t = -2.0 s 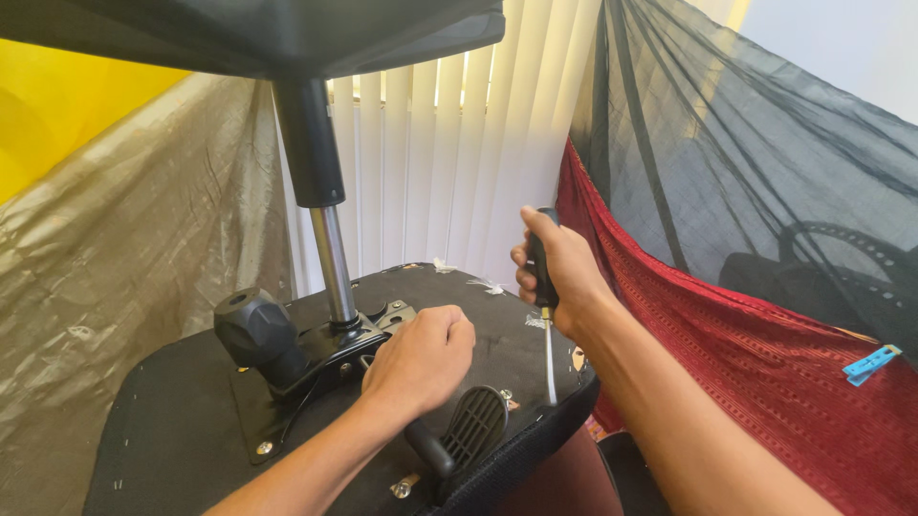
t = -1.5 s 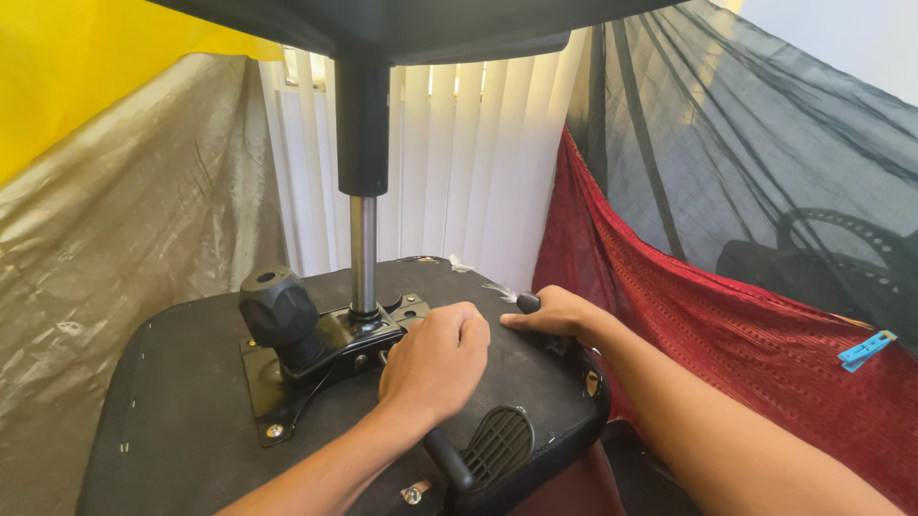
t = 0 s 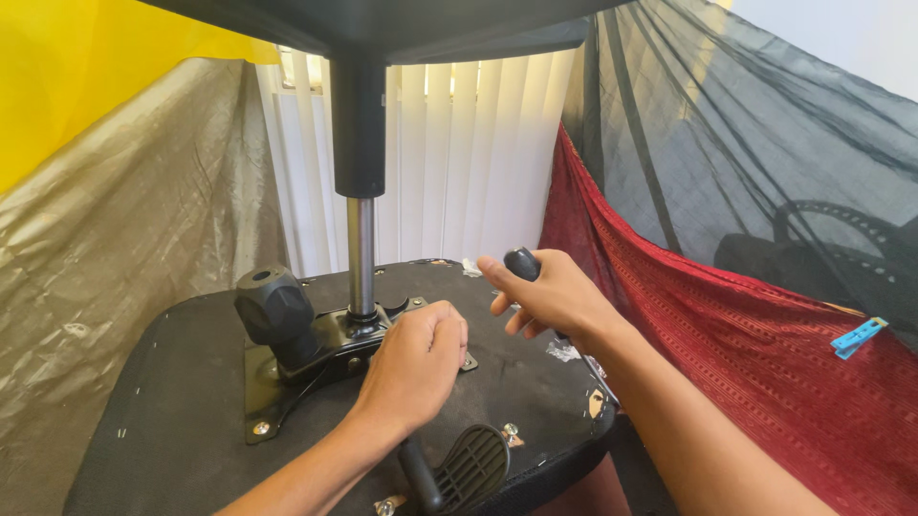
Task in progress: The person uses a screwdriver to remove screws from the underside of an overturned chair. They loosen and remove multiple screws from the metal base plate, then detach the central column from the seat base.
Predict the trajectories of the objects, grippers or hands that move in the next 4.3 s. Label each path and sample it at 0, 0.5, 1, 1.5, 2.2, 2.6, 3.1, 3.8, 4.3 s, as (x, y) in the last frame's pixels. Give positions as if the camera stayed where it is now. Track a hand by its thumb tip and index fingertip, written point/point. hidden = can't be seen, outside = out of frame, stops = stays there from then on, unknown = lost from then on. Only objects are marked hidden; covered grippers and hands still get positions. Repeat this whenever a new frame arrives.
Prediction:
black-handled screwdriver: (555, 318) (531, 298) (532, 310) (522, 315) (522, 313) (522, 313) (509, 314) (517, 318) (515, 319)
left hand: (451, 321)/(455, 351) (499, 354)/(495, 358) (515, 383)/(509, 374) (516, 382)/(510, 373) (513, 384)/(504, 374) (511, 384)/(501, 376) stops
right hand: (492, 266)/(505, 297) (524, 173)/(532, 225) (519, 194)/(536, 258) (558, 182)/(505, 235) (551, 183)/(503, 239) (553, 187)/(508, 241) (503, 216)/(505, 237) (502, 227)/(504, 227) (532, 203)/(496, 226)

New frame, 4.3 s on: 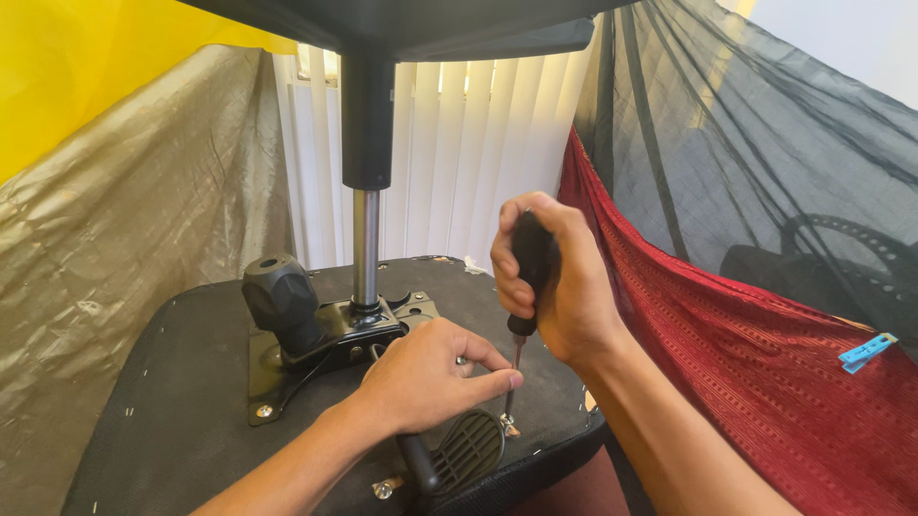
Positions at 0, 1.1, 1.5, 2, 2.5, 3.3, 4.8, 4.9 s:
left hand: (514, 385)/(502, 380) (511, 430)/(495, 418) (518, 416)/(493, 406) (526, 357)/(496, 391) (521, 345)/(492, 417) (498, 359)/(494, 399) (489, 348)/(484, 384) (488, 347)/(484, 383)
right hand: (546, 203)/(509, 224) (498, 216)/(506, 248) (545, 205)/(487, 234) (492, 222)/(519, 225) (520, 205)/(497, 241) (508, 230)/(519, 227) (569, 202)/(500, 233) (554, 207)/(497, 239)

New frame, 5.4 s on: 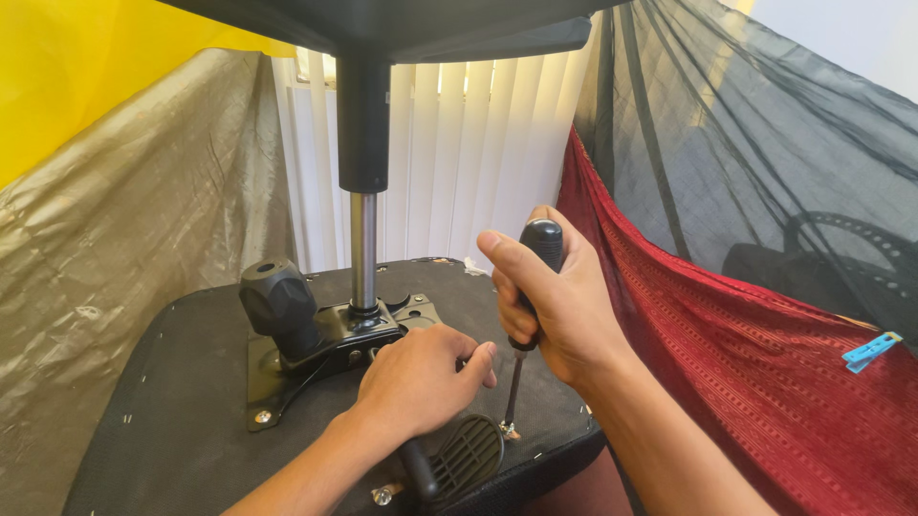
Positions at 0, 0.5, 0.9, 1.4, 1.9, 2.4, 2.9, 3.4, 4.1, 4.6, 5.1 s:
left hand: (491, 353)/(486, 386) (492, 354)/(483, 386) (492, 354)/(485, 385) (492, 356)/(484, 386) (492, 356)/(485, 386) (494, 358)/(486, 387) (503, 389)/(490, 395) (502, 407)/(496, 419) stops
right hand: (493, 238)/(531, 254) (532, 218)/(506, 244) (533, 211)/(499, 241) (506, 219)/(499, 235) (551, 202)/(495, 238) (504, 234)/(525, 241) (558, 210)/(508, 244) (575, 207)/(530, 249) (575, 213)/(533, 233) (577, 208)/(535, 238) (529, 220)/(527, 234)

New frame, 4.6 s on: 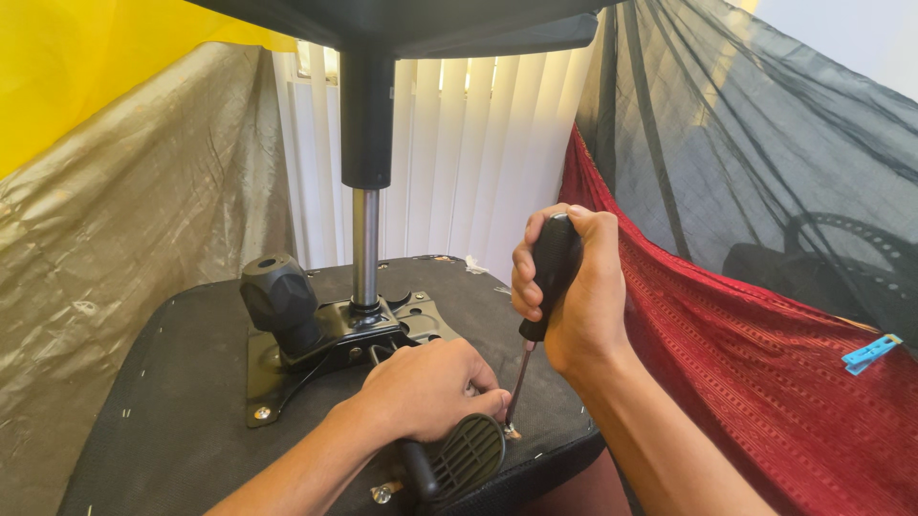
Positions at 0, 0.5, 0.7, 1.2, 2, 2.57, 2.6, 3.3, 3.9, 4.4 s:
silver screw: hidden hidden hidden hidden (470, 347) (441, 312) (442, 316) (457, 343) stops
left hand: (503, 407)/(496, 417) (503, 404)/(492, 415) (504, 400)/(490, 412) (475, 381)/(475, 374) (467, 352)/(471, 340) (446, 321)/(449, 315) (448, 324)/(451, 318) (467, 353)/(464, 349) (471, 356)/(465, 352) (478, 356)/(466, 355)
right hand: (581, 207)/(539, 237) (533, 219)/(531, 233) (519, 225)/(538, 248) (562, 215)/(511, 242) (566, 204)/(497, 244) (516, 231)/(535, 247) (515, 231)/(536, 251) (529, 221)/(507, 242) (593, 213)/(513, 244) (524, 237)/(530, 249)

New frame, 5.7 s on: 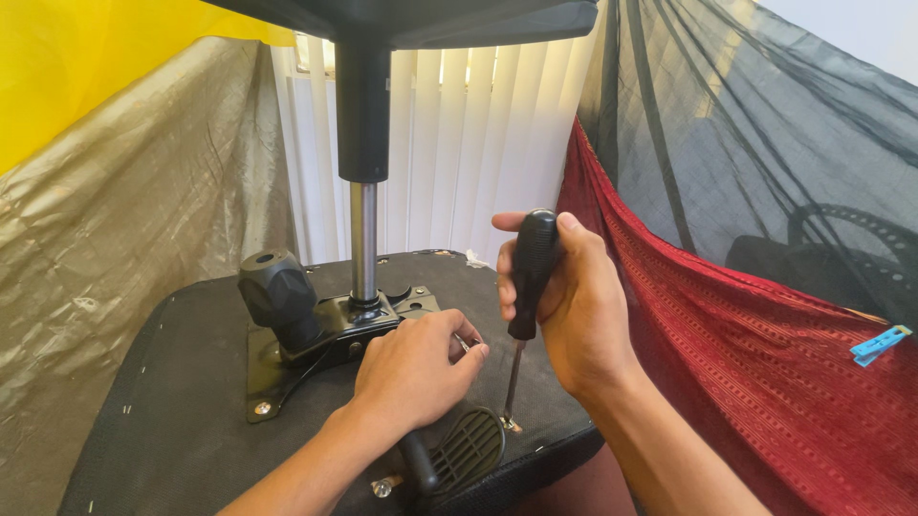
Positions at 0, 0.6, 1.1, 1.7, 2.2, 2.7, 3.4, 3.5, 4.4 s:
right hand: (570, 218)/(501, 225) (531, 226)/(537, 231) (538, 226)/(510, 230) (530, 221)/(513, 236) (513, 240)/(534, 234) (566, 219)/(504, 226) (573, 212)/(504, 220) (563, 215)/(516, 235) (577, 193)/(533, 237)

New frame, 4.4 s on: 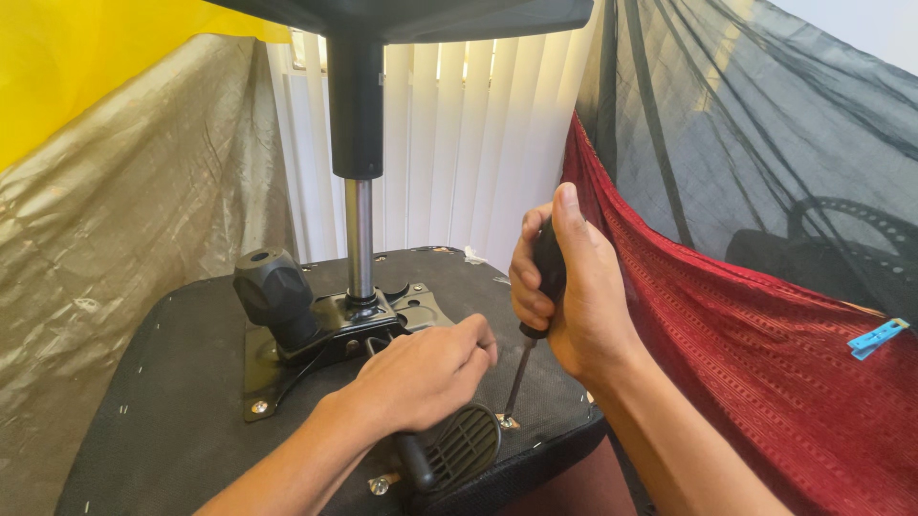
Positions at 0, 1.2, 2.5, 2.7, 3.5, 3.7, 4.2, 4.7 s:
black-handled screwdriver: (536, 318) (526, 319) (514, 318) (519, 317) (515, 316) (515, 315) (506, 313) (518, 331)
left hand: (480, 352)/(483, 354) (513, 405)/(494, 398) (505, 404)/(498, 403) (505, 405)/(498, 402) (506, 404)/(498, 398) (507, 404)/(499, 398) (506, 403)/(496, 403) (515, 406)/(500, 400)
right hand: (574, 190)/(530, 234) (565, 186)/(511, 244) (534, 235)/(501, 240) (510, 243)/(539, 242) (550, 211)/(487, 221) (551, 210)/(482, 218) (502, 230)/(487, 238) (511, 237)/(526, 241)

